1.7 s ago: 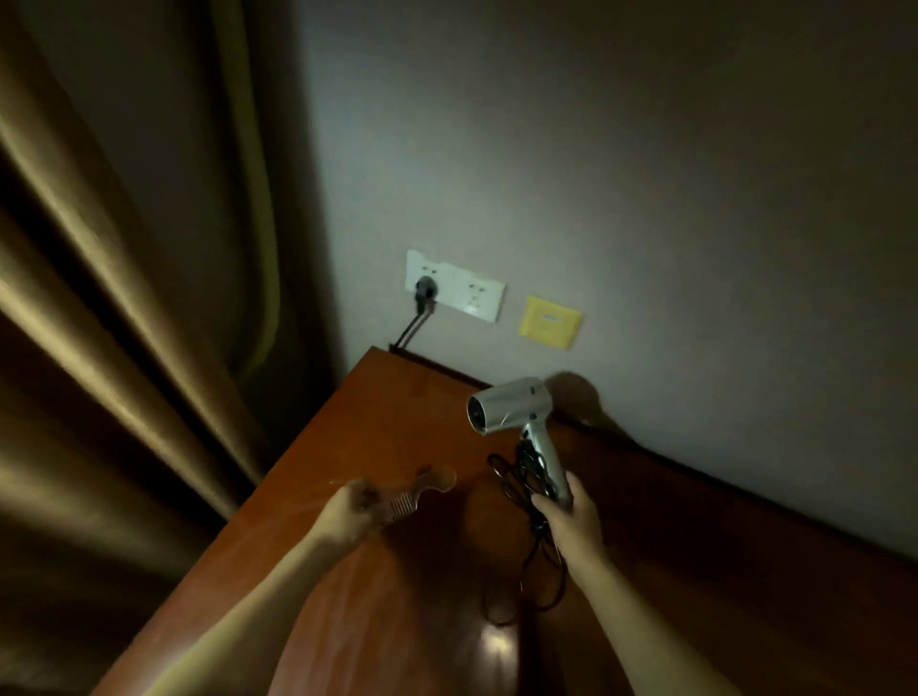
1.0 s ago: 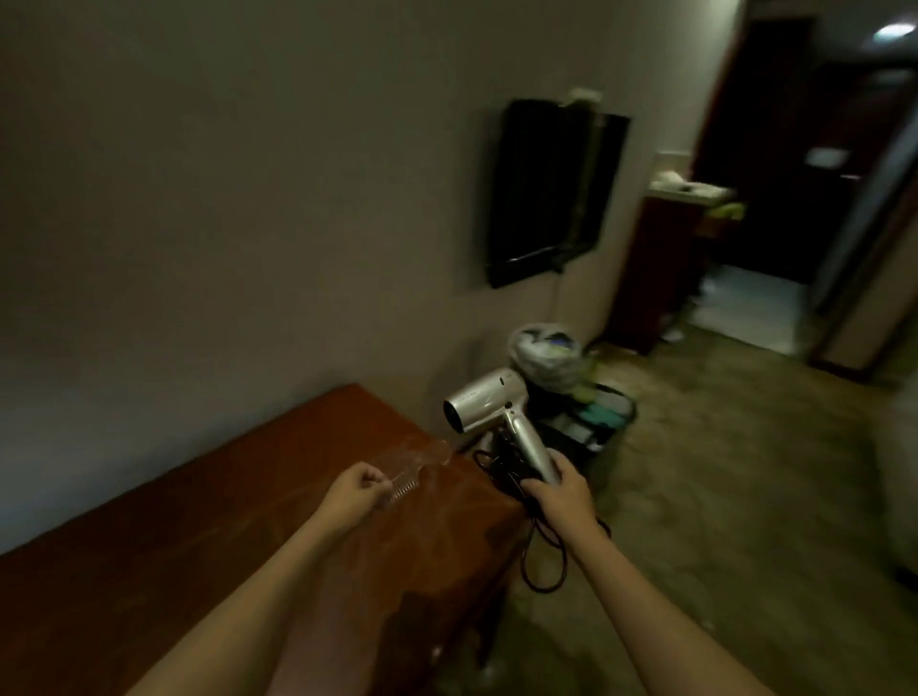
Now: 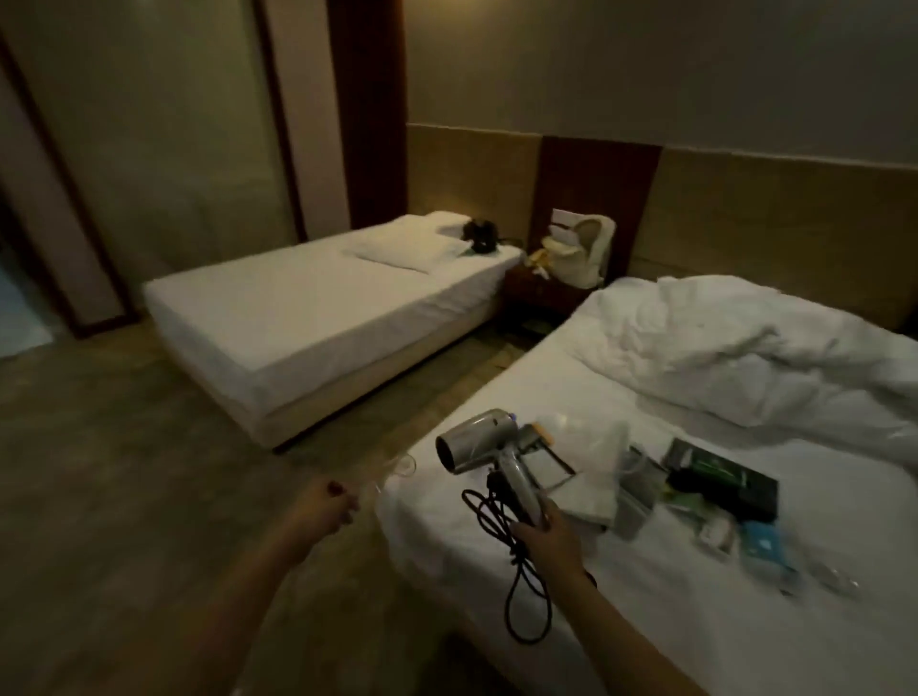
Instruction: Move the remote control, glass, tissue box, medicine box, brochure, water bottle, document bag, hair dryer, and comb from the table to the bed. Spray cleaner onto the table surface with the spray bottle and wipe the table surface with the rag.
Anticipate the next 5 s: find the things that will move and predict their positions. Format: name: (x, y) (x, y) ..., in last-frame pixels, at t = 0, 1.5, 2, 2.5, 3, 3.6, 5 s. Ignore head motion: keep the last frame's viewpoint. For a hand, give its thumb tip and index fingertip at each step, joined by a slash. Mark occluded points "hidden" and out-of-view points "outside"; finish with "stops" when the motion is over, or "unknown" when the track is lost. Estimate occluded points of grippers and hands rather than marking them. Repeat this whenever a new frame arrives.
silver hair dryer with black cord: (491, 448) (596, 423) (599, 399) (589, 385) hidden hidden hidden
clear plastic comb: (384, 478) (550, 432) (558, 421) hidden hidden hidden hidden
yellow-green spray bottle: (161, 393) (161, 393) (161, 393) (161, 393) (161, 393) (161, 393) outside
left hand: (353, 495)/(354, 505) (541, 438)/(544, 440) (538, 412)/(537, 412) (462, 393)/(453, 389) (180, 536)/(163, 531) outside outside
right hand: (509, 530)/(522, 501) (590, 459)/(606, 466) (595, 432)/(604, 434) (519, 389)/(524, 383) (268, 466)/(266, 452) outside outside

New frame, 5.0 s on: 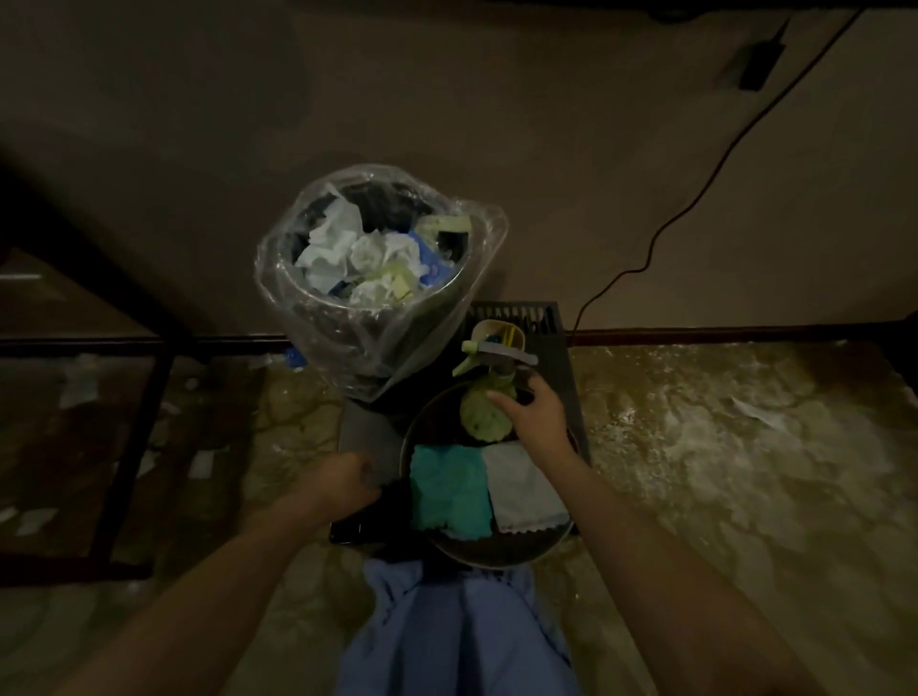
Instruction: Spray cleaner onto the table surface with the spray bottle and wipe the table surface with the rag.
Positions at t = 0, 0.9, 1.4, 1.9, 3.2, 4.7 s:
yellow-green spray bottle: (489, 399) (276, 270) outside outside outside outside
left hand: (374, 487)/(367, 480) outside unknown
right hand: (492, 393)/(504, 375) (65, 130)/(143, 133) unknown

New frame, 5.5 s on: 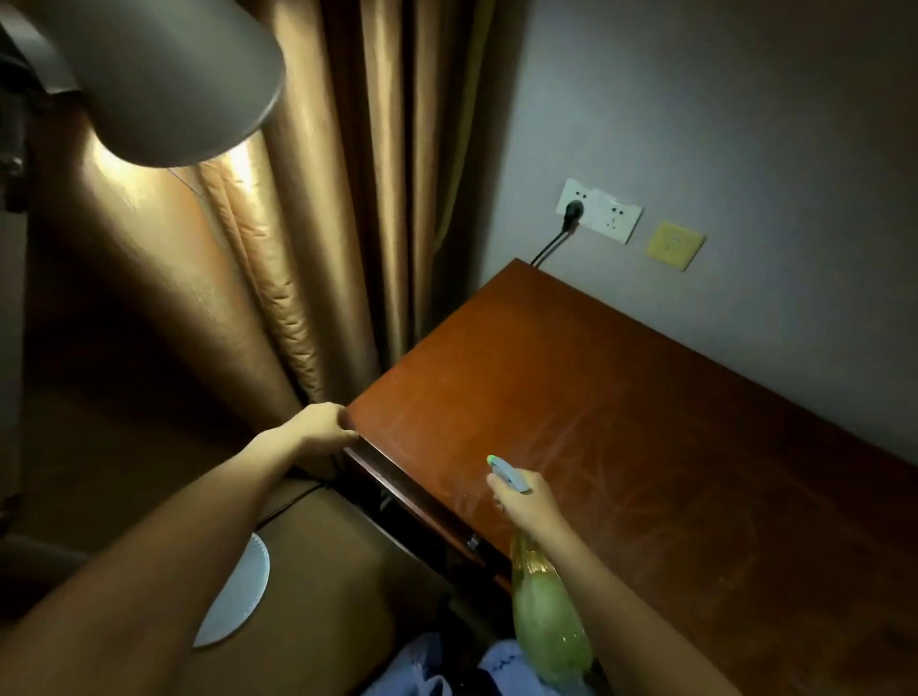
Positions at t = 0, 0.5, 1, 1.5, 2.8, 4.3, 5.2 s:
yellow-green spray bottle: (544, 596) (606, 629) (657, 608) (684, 539) (744, 671) outside outside
left hand: (356, 427)/(348, 426) (429, 426)/(422, 426) (506, 416)/(498, 417) (530, 397)/(524, 399) (610, 452)/(599, 446) (739, 526)/(726, 516) (775, 483)/(757, 471)
right hand: (490, 477)/(490, 494) (554, 493)/(554, 514) (624, 483)/(626, 504) (676, 424)/(676, 446) (715, 524)/(717, 544) (871, 676)/outside outside

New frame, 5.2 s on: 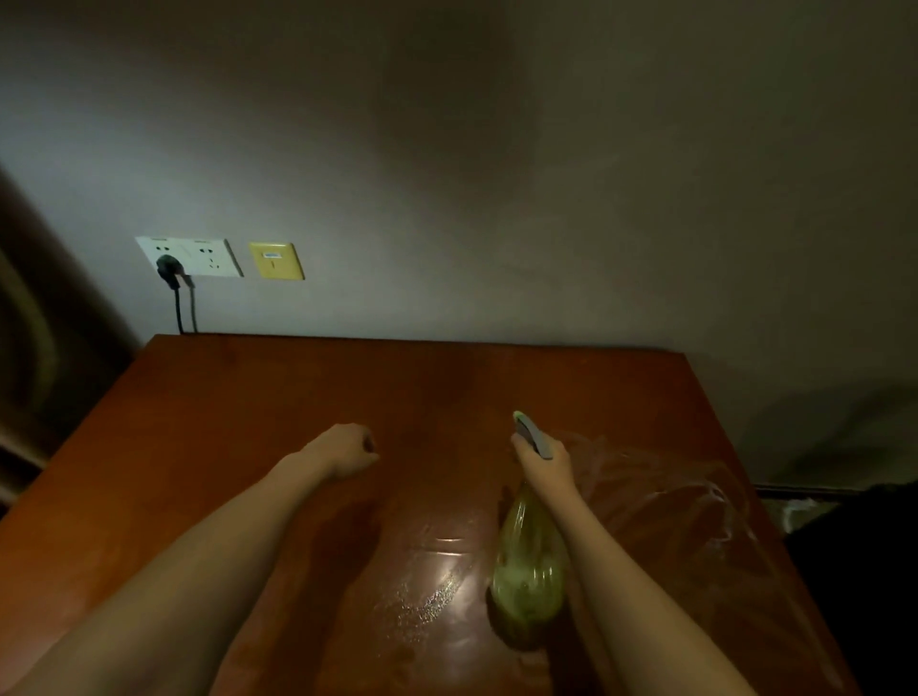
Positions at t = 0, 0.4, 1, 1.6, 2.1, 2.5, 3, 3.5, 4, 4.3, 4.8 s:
yellow-green spray bottle: (528, 552) (575, 678) outside outside outside (739, 631) (761, 549) outside outside outside outside
left hand: (379, 446)/(374, 441) (409, 487)/(408, 479) (396, 618)/(392, 607) (425, 605)/(422, 595) (492, 505)/(487, 497) (548, 449)/(539, 442) (569, 419)/(558, 410) (612, 446)/(601, 431) (578, 541)/(568, 520) (561, 630)/(553, 611) (566, 649)/(555, 631)
right hand: (514, 436)/(510, 454) (540, 532)/(544, 559) outside outside (660, 570)/(664, 602) (697, 473)/(706, 505) (742, 417)/(740, 444) (789, 535)/(783, 564) outside outside outside

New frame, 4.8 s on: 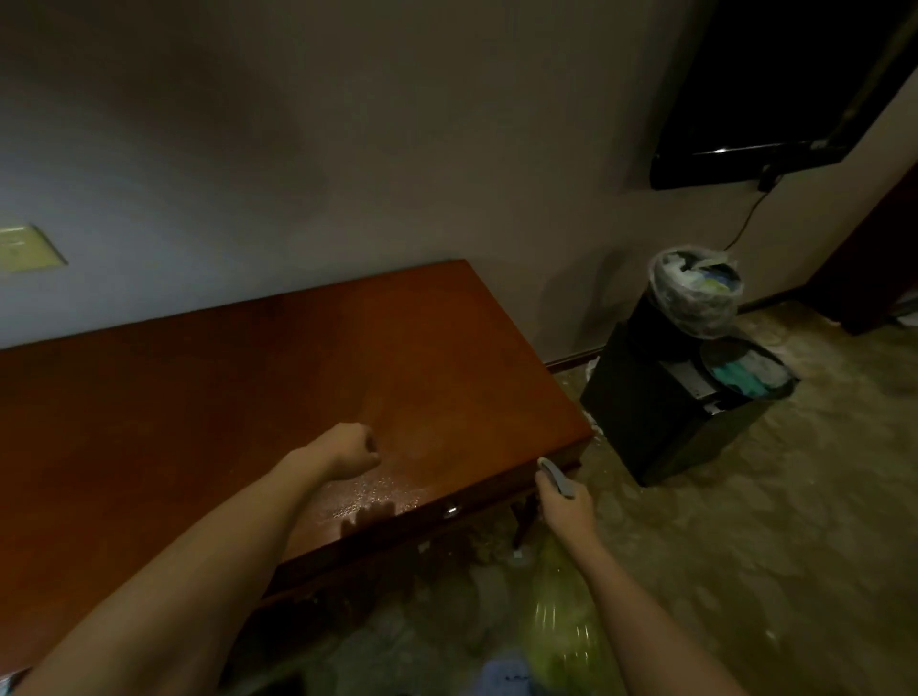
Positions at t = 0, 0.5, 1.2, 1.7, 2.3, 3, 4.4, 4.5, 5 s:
yellow-green spray bottle: (562, 603) (718, 516) (908, 443) outside (853, 321) (755, 321) (738, 332) stops
teal rag: (740, 379) (740, 379) (740, 379) (740, 379) (740, 379) (740, 379) (729, 387) (729, 387) (749, 347)
left hand: (379, 450)/(374, 448) (612, 406)/(606, 409) (822, 384)/(810, 384) (845, 334)/(831, 334) (824, 315)/(820, 316) (765, 320)/(755, 327) (731, 393)/(721, 397) (733, 393)/(725, 398) (751, 365)/(741, 372)
right hand: (536, 474)/(532, 496) (729, 428)/(734, 427) outside outside (888, 293)/(873, 288) (784, 296)/(771, 296) (736, 377)/(724, 371) (736, 378)/(727, 372) (758, 343)/(759, 338)

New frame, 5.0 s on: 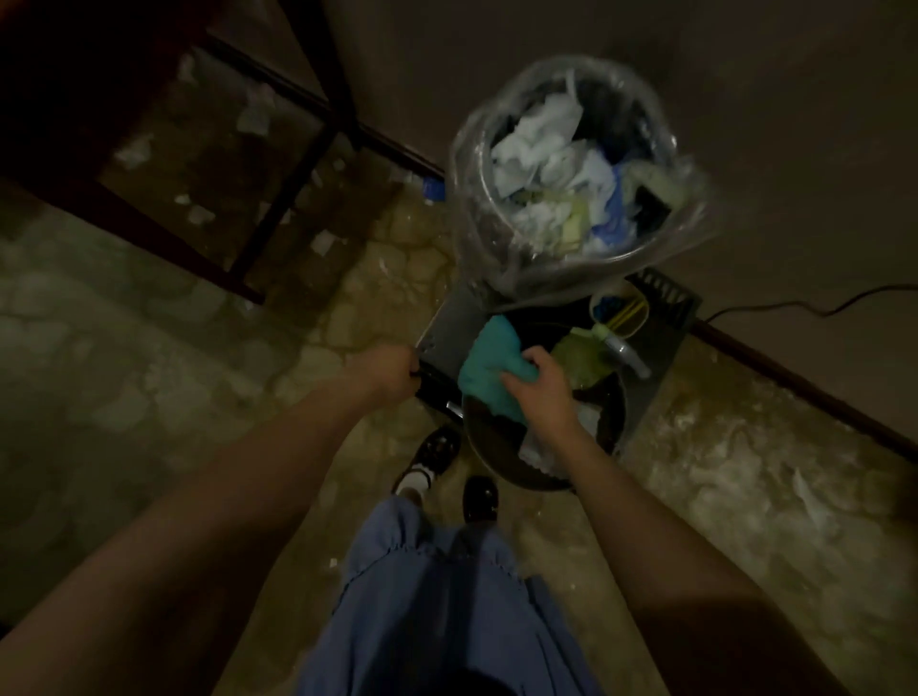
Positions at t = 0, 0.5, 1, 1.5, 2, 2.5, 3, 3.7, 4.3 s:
teal rag: (495, 367) (252, 250) outside outside outside outside outside outside outside
left hand: (416, 372)/(411, 369) (173, 269)/(173, 268) outside outside outside outside outside outside outside
right hand: (504, 376)/(510, 370) (263, 215)/(280, 199) outside outside outside outside outside outside outside

